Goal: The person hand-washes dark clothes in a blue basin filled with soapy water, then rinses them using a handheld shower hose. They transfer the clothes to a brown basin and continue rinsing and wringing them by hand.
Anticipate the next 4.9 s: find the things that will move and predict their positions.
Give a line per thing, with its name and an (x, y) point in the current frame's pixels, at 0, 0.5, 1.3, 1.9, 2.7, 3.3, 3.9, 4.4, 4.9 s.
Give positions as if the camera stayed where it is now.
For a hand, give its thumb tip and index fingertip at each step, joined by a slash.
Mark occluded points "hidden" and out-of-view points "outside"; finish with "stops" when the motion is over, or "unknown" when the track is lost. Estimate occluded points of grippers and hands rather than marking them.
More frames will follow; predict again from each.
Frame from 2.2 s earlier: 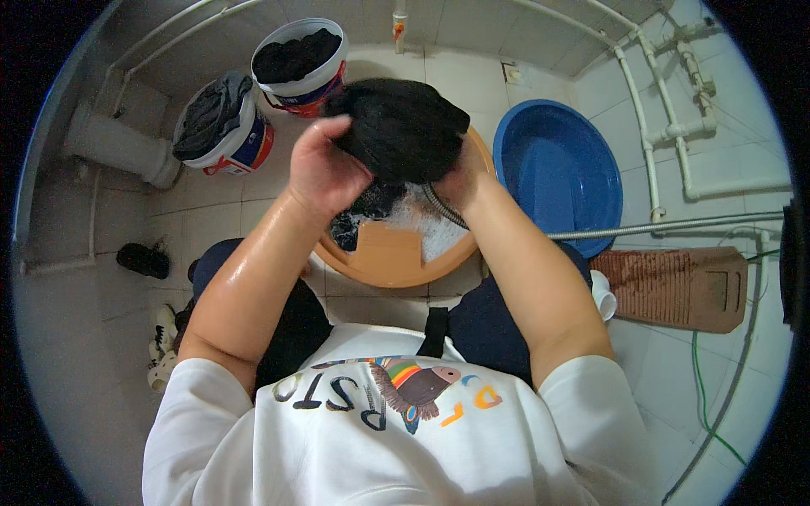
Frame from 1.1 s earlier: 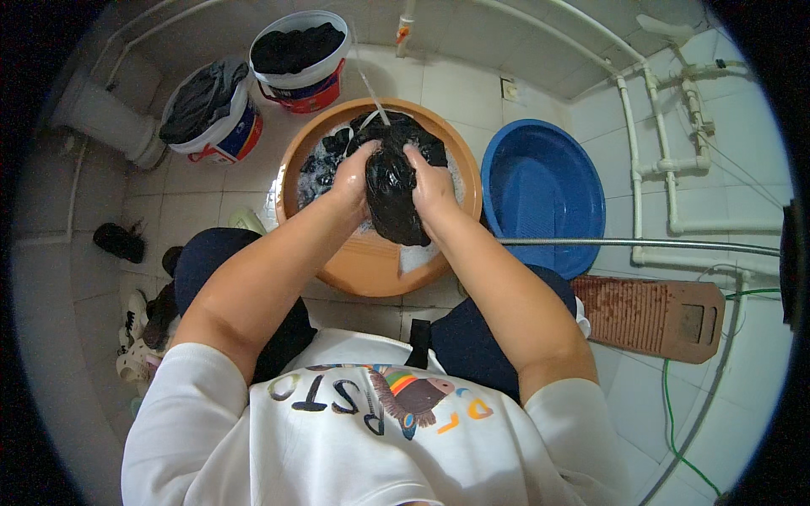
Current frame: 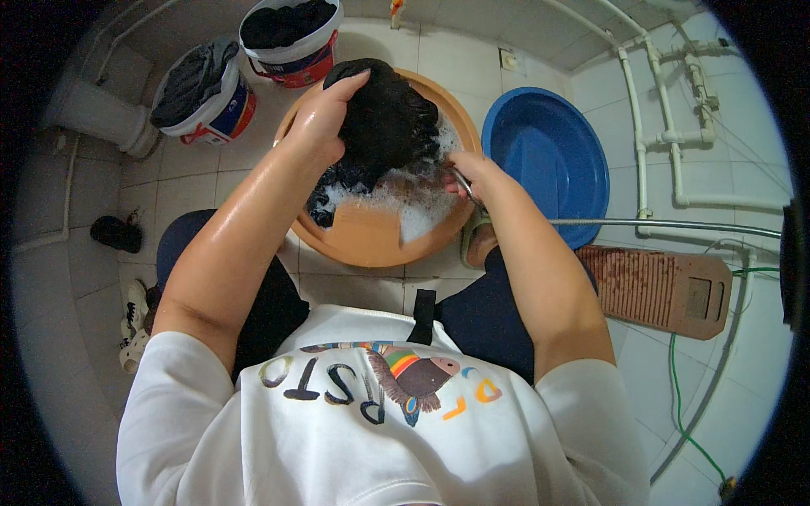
black garment: (380, 120) (373, 109) (345, 76) (566, 55) (556, 126) (523, 183) stops
metal shower hose: (570, 221) (574, 227) (580, 222) (633, 248) (549, 177) (559, 217) (546, 204) (535, 211) (541, 210)
black garment with white drawstring: (332, 192) (332, 192) (332, 192) (332, 192) (332, 192) (332, 192) (332, 192) (373, 123) (426, 123)
left hand: (365, 74)/(376, 78) (360, 63)/(368, 58) (340, 22)/(371, 24) (698, 33)/(698, 50) (673, 100)/(674, 116) (495, 182)/(489, 171) (409, 196)/(423, 177) (357, 158)/(349, 147) (405, 154)/(403, 137)
right hand: (444, 152)/(443, 167) (462, 149)/(450, 143) (475, 160)/(472, 151) (572, 174)/(569, 185) (467, 180)/(465, 172) (476, 179)/(471, 174) (475, 176)/(474, 171) (463, 192)/(461, 186) (465, 189)/(462, 184)

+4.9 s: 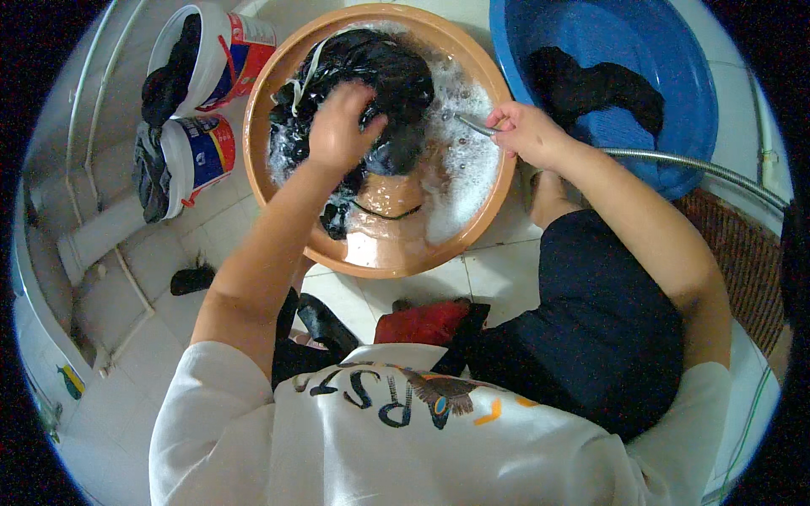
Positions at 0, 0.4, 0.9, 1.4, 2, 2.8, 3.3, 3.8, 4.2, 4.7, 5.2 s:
metal shower hose: (626, 153) (627, 159) (624, 159) (627, 160) (632, 160) (626, 161) (627, 168) (621, 170) stops
black garment with white drawstring: (354, 99) (346, 97) (346, 97) (358, 114) (316, 94) (357, 109) (331, 104) (333, 111) (359, 154) stops
grey garment: hidden hidden hidden hidden hidden hidden hidden hidden hidden (361, 96) (257, 126)
left hand: (387, 122)/(373, 99) (396, 137)/(392, 108) (372, 150)/(367, 136) (398, 133)/(375, 106) (341, 126)/(334, 116) (389, 196)/(379, 156) (382, 139)/(376, 129) (330, 156)/(324, 143) (417, 120)/(417, 88) (347, 85)/(351, 79) (134, 132)/(192, 85)
right hand: (496, 140)/(492, 130) (503, 142)/(499, 132) (500, 144)/(496, 134) (502, 145)/(497, 136) (506, 146)/(502, 137) (501, 151)/(496, 142) (504, 153)/(500, 143) (503, 158)/(492, 143) stops

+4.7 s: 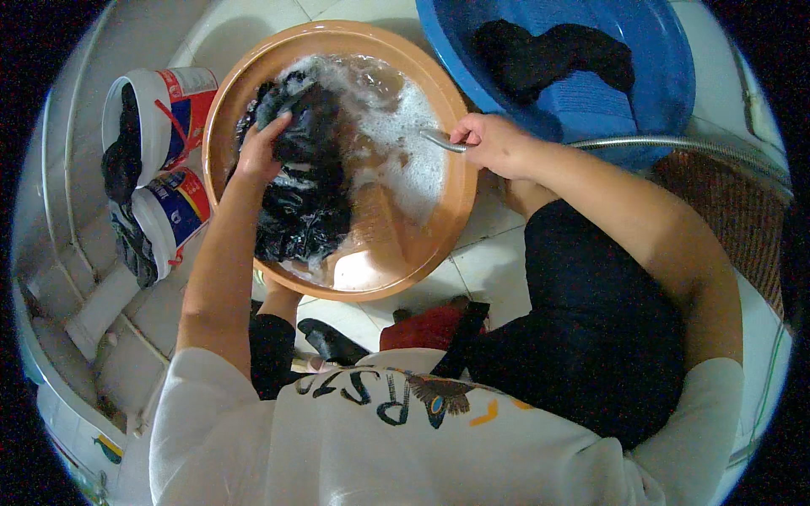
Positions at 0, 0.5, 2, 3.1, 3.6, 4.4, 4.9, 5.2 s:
black garment with white drawstring: (301, 209) (301, 209) (301, 209) (301, 209) (261, 171) (261, 178) stops
grey garment: (304, 124) (187, 215) (332, 135) (381, 127) (383, 136) (390, 144) (351, 116) (354, 120)
left hand: (287, 116)/(292, 107) (89, 247)/(122, 187) (303, 126)/(323, 127) (366, 169)/(342, 135) (291, 199)/(289, 188) (404, 177)/(393, 127) (327, 113)/(322, 105) (380, 210)/(365, 168)

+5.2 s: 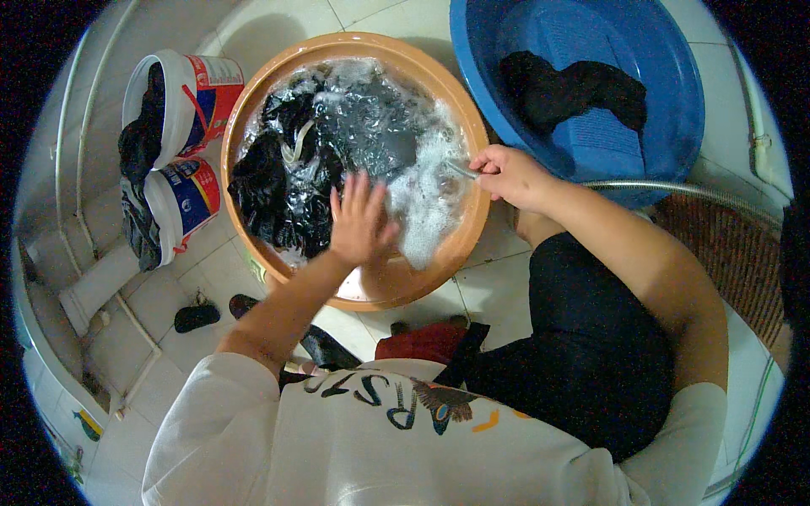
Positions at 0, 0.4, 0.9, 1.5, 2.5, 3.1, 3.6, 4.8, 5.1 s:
metal shower hose: (607, 183) (633, 198) (653, 222) (608, 212) (603, 231) (608, 230) (598, 237) (591, 230) (591, 228)
left hand: (392, 225)/(382, 183) (405, 295)/(422, 265) (408, 287)/(424, 260) (436, 272)/(432, 234) (428, 190)/(426, 180) (395, 277)/(363, 228) (441, 175)/(455, 184) (418, 157)/(432, 165) (427, 163)/(444, 171)
right hand: (478, 181)/(475, 169) (479, 193)/(494, 197) (473, 173)/(491, 178) (468, 201)/(484, 196) (484, 224)/(493, 216) (485, 220)/(493, 209) (480, 228)/(490, 218) (481, 213)/(494, 203) (484, 211)/(496, 201)

